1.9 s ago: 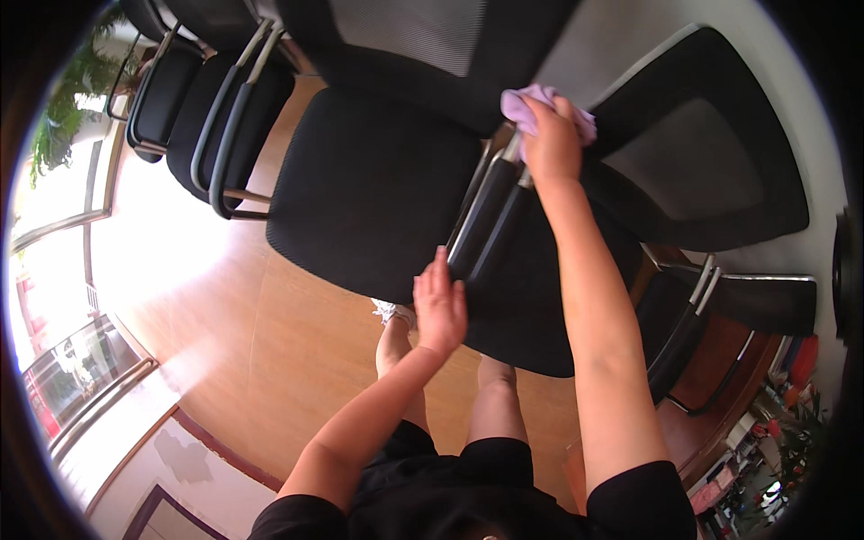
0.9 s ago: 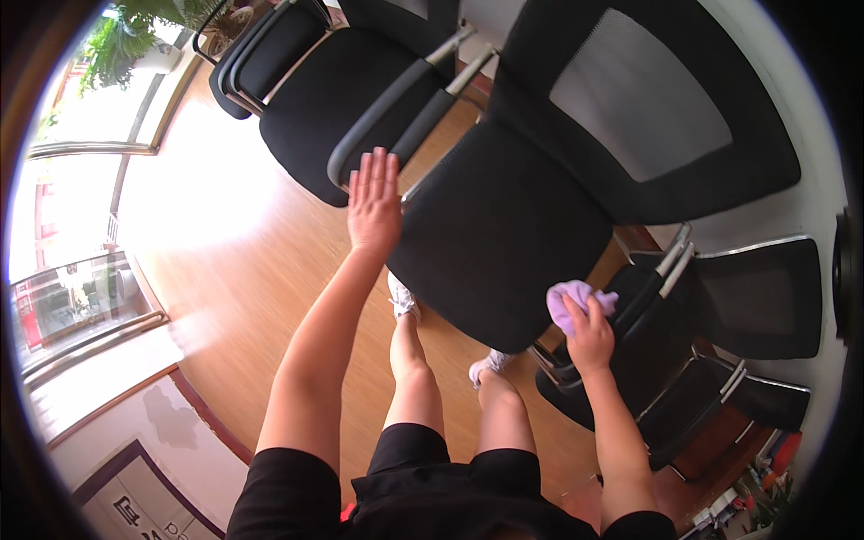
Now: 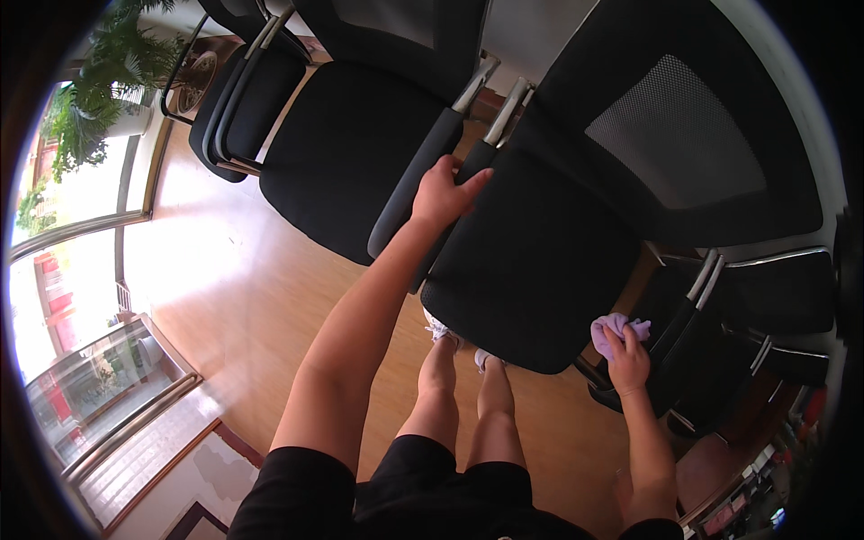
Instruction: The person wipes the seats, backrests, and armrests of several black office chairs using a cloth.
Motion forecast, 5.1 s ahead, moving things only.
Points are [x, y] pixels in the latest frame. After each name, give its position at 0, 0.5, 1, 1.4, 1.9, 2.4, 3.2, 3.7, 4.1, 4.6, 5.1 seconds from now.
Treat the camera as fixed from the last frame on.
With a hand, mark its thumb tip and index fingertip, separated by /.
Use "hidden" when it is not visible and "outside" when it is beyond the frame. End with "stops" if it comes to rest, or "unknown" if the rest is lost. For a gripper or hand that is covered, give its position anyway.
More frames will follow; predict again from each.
light purple cloth: [617, 332] [611, 331] [617, 333] [616, 335] [613, 325] [497, 232] [426, 323] [563, 232] [537, 185] [637, 248] [530, 157]
left hand: [487, 178]/[461, 176] [478, 169]/[456, 150] [444, 143]/[432, 167] [453, 144]/[424, 156] [468, 196]/[463, 153] [446, 342]/[454, 314] [415, 347]/[422, 329] [462, 255]/[453, 251] [472, 240]/[438, 224] [468, 235]/[437, 220] [468, 285]/[481, 254]
right hand: [614, 345]/[606, 329] [612, 344]/[604, 328] [616, 347]/[608, 329] [616, 347]/[609, 330] [607, 338]/[603, 315] [489, 256]/[485, 240] [413, 342]/[417, 334] [556, 250]/[555, 229] [531, 200]/[529, 175] [627, 237]/[632, 233] [524, 182]/[516, 151]

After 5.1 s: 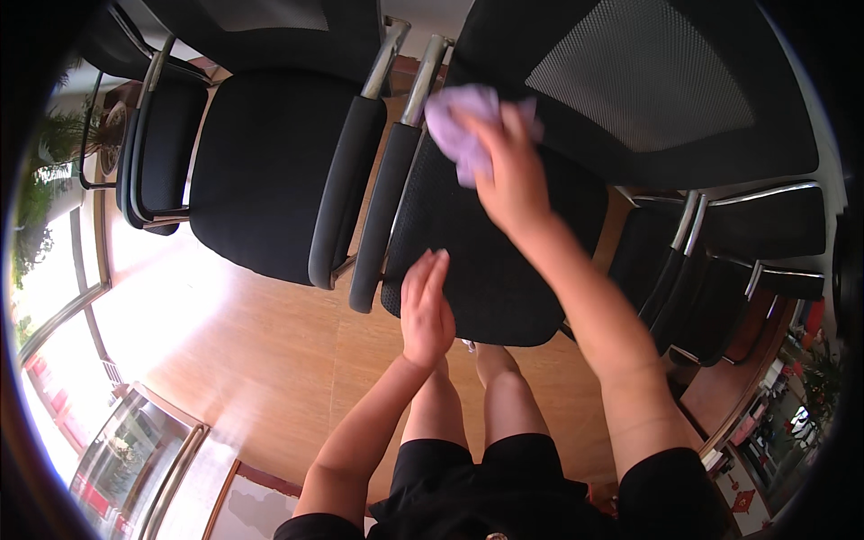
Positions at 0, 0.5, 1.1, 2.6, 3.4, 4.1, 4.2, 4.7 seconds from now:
light purple cloth: [475, 127] [385, 79] [434, 145] [811, 159] [803, 177] [794, 166] [768, 171] [775, 186]
left hand: [436, 287]/[442, 251] [387, 240]/[339, 203] [384, 239]/[339, 202] [376, 243]/[342, 202] [353, 239]/[326, 203] unknown
right hand: [474, 158]/[457, 125] [381, 101]/[359, 84] [456, 151]/[415, 123] unknown

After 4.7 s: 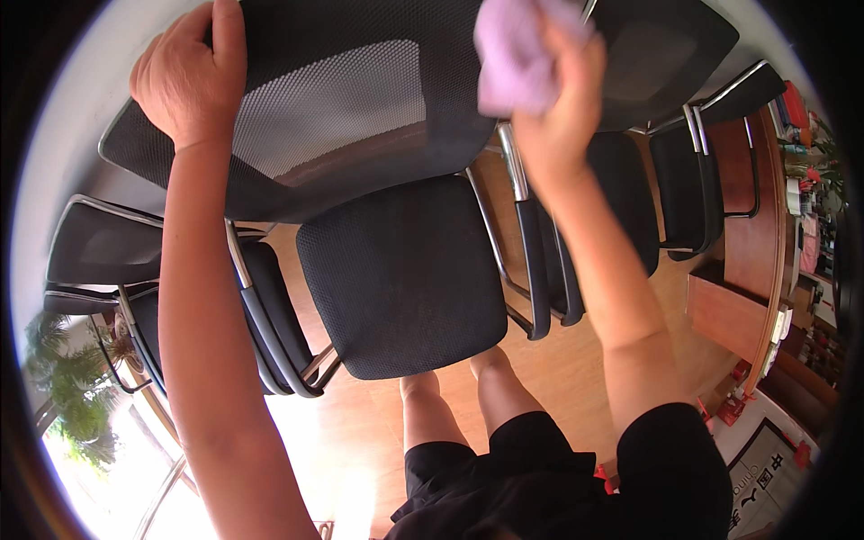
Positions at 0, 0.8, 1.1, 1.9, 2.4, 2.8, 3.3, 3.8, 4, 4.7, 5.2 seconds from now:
light purple cloth: [521, 54] [493, 165] [474, 176] [487, 277] [473, 194] [360, 220] [500, 192] [378, 324] [471, 225] [275, 305] [251, 286]
left hand: outside/[212, 14] [409, 278]/[399, 293] [413, 282]/[397, 296] [415, 281]/[399, 295] [410, 282]/[400, 298] [298, 347]/[288, 324] [301, 348]/[295, 321] [293, 348]/[287, 323] [294, 346]/[288, 319] [302, 348]/[292, 328] [319, 359]/[309, 339]
right hand: [519, 68]/[534, 25] [480, 167]/[503, 150] [465, 177]/[477, 166] [485, 286]/[485, 260] [474, 192]/[476, 174] [350, 221]/[353, 211] [497, 195]/[493, 180] [379, 336]/[377, 333] [458, 234]/[461, 226] [288, 311]/[257, 298] [262, 291]/[238, 285]

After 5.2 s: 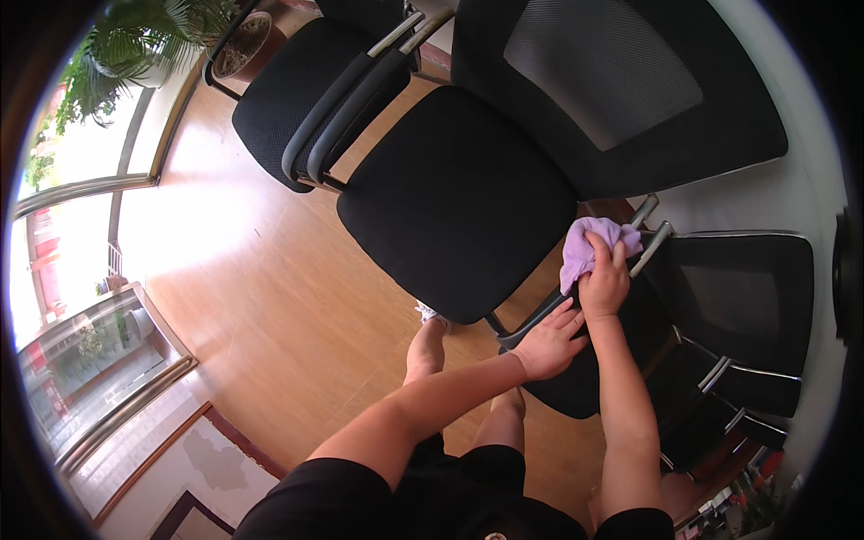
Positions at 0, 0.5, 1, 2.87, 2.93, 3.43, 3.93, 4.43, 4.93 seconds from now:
light purple cloth: [594, 247] [593, 250] [608, 213] [755, 120] [741, 122] [707, 108] [489, 153] [416, 202] [352, 251]
left hand: [568, 352]/[587, 337] [358, 118]/[344, 77] [351, 123]/[344, 81] outside outside outside [367, 108]/[390, 98] [373, 115]/[385, 110] [373, 110]/[378, 111]
right hand: [588, 258]/[590, 233] [585, 259]/[587, 237] [617, 229]/[613, 191] [775, 158]/[791, 130] [743, 145]/[758, 121] [694, 131]/[712, 93] [497, 160]/[501, 141] [374, 112]/[380, 99] [348, 240]/[348, 242]

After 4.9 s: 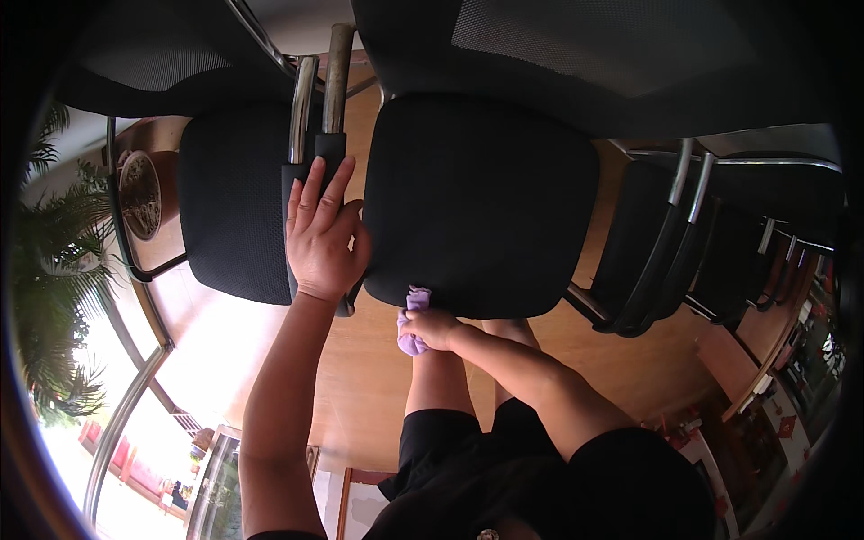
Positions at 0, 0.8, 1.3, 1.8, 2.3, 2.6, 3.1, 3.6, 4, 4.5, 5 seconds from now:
light purple cloth: [413, 323] [402, 317] [390, 118] [593, 156] [458, 163] [550, 143] [549, 171] [355, 360] [565, 161] [402, 232] [429, 333]
left hand: [351, 216]/[357, 211] [350, 217]/[359, 208] [434, 226]/[422, 246] [444, 217]/[427, 244] [437, 236]/[436, 249] [420, 311]/[421, 305] [419, 340]/[422, 333] [394, 331]/[398, 324] [404, 343]/[407, 336] [383, 335]/[386, 326] [410, 279]/[412, 277]
right hand: [404, 318]/[401, 316] [412, 321]/[401, 312] [358, 141]/[345, 125] [581, 160]/[588, 137] [471, 181]/[459, 150] [524, 149]/[542, 132] [556, 183]/[558, 157] [378, 334]/[369, 329] [549, 174]/[559, 149] [418, 242]/[393, 223] [433, 337]/[422, 326]

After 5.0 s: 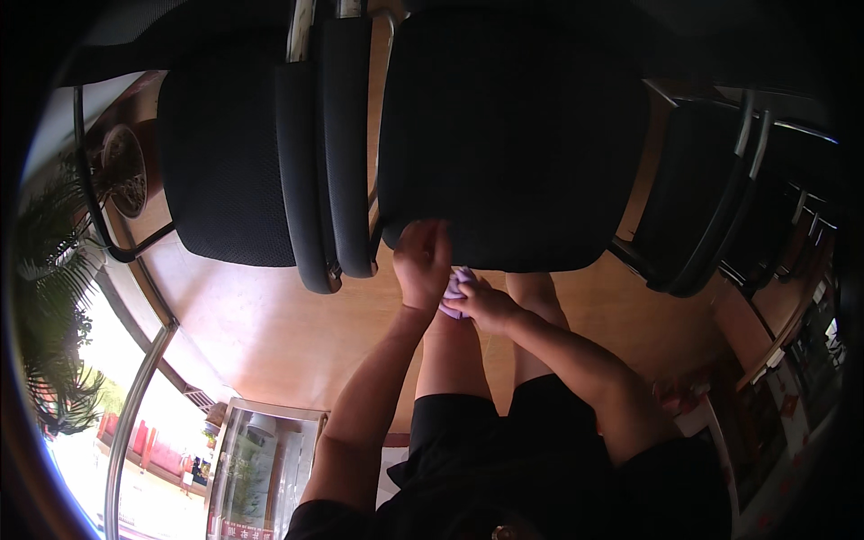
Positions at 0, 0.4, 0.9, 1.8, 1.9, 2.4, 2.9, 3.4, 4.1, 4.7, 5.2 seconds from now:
light purple cloth: [458, 290] [520, 71] [553, 51] [421, 13] [426, 17] [438, 16] outside outside outside outside outside
left hand: [440, 226]/[442, 224] [453, 123]/[459, 151] [449, 125]/[455, 154] [393, 1]/[376, 8] outside [396, 8]/[400, 3] [393, 11]/[395, 5] outside outside outside outside
right hand: [462, 294]/[449, 281] [520, 98]/[501, 59] [558, 65]/[548, 45] [511, 56]/[514, 83] stops

